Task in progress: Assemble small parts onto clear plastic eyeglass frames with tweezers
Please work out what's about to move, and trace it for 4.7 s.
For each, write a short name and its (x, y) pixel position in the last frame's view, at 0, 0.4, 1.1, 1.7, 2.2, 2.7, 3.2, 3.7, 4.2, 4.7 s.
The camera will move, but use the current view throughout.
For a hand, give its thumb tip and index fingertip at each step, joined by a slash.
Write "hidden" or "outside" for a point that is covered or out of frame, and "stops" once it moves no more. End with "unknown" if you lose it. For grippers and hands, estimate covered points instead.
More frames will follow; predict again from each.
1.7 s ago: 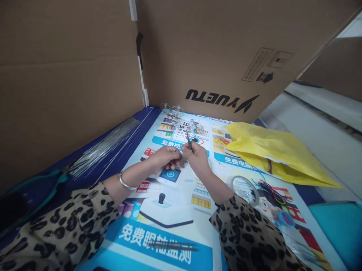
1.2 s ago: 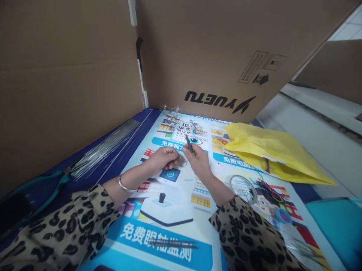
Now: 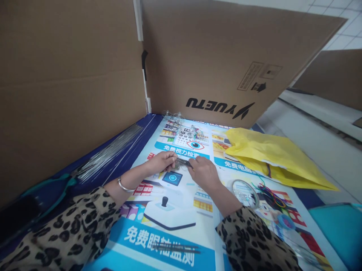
small pliers with yellow handles: (188, 163) (188, 162) (187, 164) (187, 166) (188, 166) (189, 165) (191, 161) (188, 167) (187, 169) (186, 171)
thin clear and silver frame piece: (176, 163) (176, 162) (175, 163) (176, 164) (176, 164) (179, 171) (182, 170) (177, 167) stops
left hand: (178, 159)/(175, 164) (178, 159)/(175, 163) (178, 160)/(176, 164) (178, 161)/(176, 165) (179, 161)/(176, 165) (184, 171)/(179, 175) (184, 169)/(180, 173) (178, 165)/(176, 167) (175, 165)/(174, 167) (174, 166)/(174, 169)
right hand: (190, 167)/(190, 164) (190, 166)/(191, 163) (190, 167)/(191, 166) (188, 169)/(191, 168) (188, 168)/(191, 168) (182, 169)/(181, 170) (184, 166)/(185, 167) (183, 170)/(184, 171) (183, 172)/(184, 172) (184, 173)/(184, 173)

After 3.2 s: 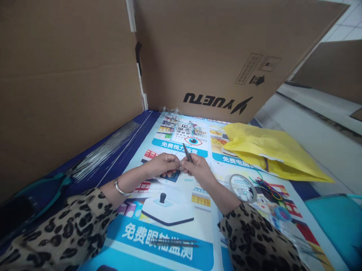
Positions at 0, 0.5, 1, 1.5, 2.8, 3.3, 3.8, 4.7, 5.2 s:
small pliers with yellow handles: (189, 157) (186, 163) (184, 165) (184, 167) (186, 165) (186, 164) (186, 168) (187, 164) (187, 163)
thin clear and silver frame piece: (180, 166) (174, 163) (172, 163) (173, 162) stops
left hand: (182, 165)/(178, 169) (175, 161)/(173, 164) (172, 161)/(172, 164) (172, 162)/(172, 165) (174, 156)/(171, 160) (174, 159)/(172, 163) (171, 162)/(172, 165) (175, 157)/(173, 161) (171, 149)/(174, 159)
right hand: (181, 162)/(183, 163) (181, 166)/(182, 167) (181, 169)/(182, 169) (182, 169)/(182, 169) (180, 169)/(190, 174) (182, 170)/(190, 175) (182, 173)/(188, 176) (183, 170)/(190, 174) (184, 170)/(188, 174)

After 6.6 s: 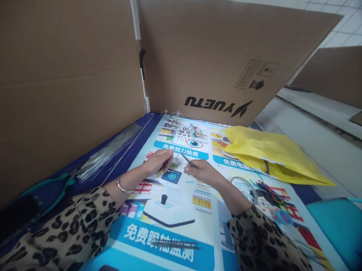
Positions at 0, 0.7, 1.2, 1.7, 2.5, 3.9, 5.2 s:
small pliers with yellow handles: (191, 163) (192, 160) (191, 161) (191, 161) (191, 158) (197, 158) (215, 160)
thin clear and silver frame piece: (176, 162) (180, 164) (181, 166) (181, 166) (181, 165) (178, 160) (185, 164)
left hand: (174, 150)/(169, 164) (180, 156)/(179, 162) (180, 161)/(179, 166) (179, 161)/(179, 165) (179, 159)/(177, 164) (174, 151)/(170, 156) (180, 162)/(176, 167)
right hand: (185, 168)/(188, 173) (185, 164)/(186, 166) (183, 164)/(185, 167) (184, 165)/(185, 167) (183, 163)/(185, 165) (195, 160)/(197, 164) (217, 166)/(216, 166)

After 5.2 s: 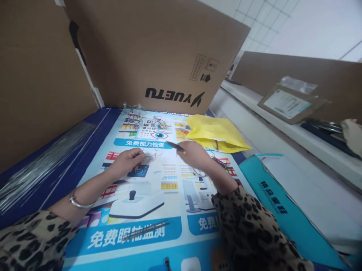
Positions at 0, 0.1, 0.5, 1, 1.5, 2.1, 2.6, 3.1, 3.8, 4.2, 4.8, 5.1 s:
small pliers with yellow handles: (177, 147) (187, 144) (184, 149) (184, 147) (179, 143) (152, 132) (154, 139) (153, 147) (151, 145) (153, 145) (156, 142) (150, 153)
thin clear and silver frame piece: (150, 157) (151, 155) (151, 155) (149, 156) (146, 155) (143, 151) (141, 151) (140, 156) (139, 153) (142, 154) (142, 149) (135, 152)
left hand: (145, 156)/(141, 162) (145, 156)/(141, 162) (146, 160)/(143, 165) (141, 162)/(135, 168) (138, 160)/(134, 165) (143, 147)/(146, 153) (136, 147)/(138, 153) (138, 152)/(143, 154) (141, 147)/(137, 150) (143, 145)/(140, 149) (137, 142)/(139, 145) (128, 139)/(131, 141)
right hand: (179, 152)/(179, 152) (188, 149)/(188, 149) (188, 153)/(187, 150) (188, 151)/(187, 150) (181, 149)/(181, 144) (149, 139)/(150, 140) (148, 145)/(148, 145) (146, 152)/(148, 153) (143, 150)/(145, 151) (145, 150)/(147, 150) (148, 145)/(147, 145) (146, 148)/(142, 157)

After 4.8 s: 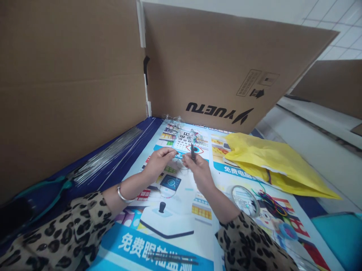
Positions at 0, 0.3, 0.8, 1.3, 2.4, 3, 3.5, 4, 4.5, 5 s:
small pliers with yellow handles: (193, 157) (187, 167) (181, 178) (182, 176) stops
thin wire loop: (169, 178) (166, 185) (167, 183) (167, 185) stops
left hand: (176, 153)/(177, 156) (169, 148)/(170, 150) (172, 150)/(171, 151) (173, 153)/(175, 153) (172, 159)/(176, 159) (171, 160)/(175, 159) (171, 159)/(175, 160) (170, 158)/(173, 161) (171, 159)/(171, 163) (168, 162)/(170, 167)
right hand: (186, 158)/(184, 158) (185, 161)/(179, 169) (180, 167)/(175, 184) (181, 166)/(178, 182) (179, 167)/(179, 182) (179, 168)/(178, 182) (178, 169)/(180, 183) (177, 172)/(180, 185) (176, 174)/(180, 186) (179, 171)/(181, 185)

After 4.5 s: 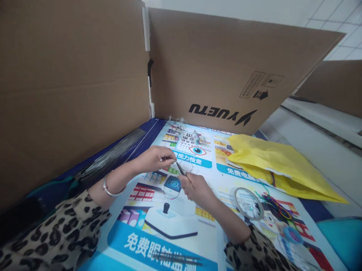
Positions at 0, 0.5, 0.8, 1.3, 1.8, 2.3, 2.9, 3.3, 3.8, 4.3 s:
right hand: (179, 176)/(183, 187) (182, 172)/(185, 186) (182, 172)/(185, 185) (182, 171)/(185, 185) (184, 169)/(184, 182) (183, 169)/(184, 181) (184, 169)/(184, 182) (183, 169)/(184, 182) (181, 173)/(185, 185) (180, 180)/(187, 185)

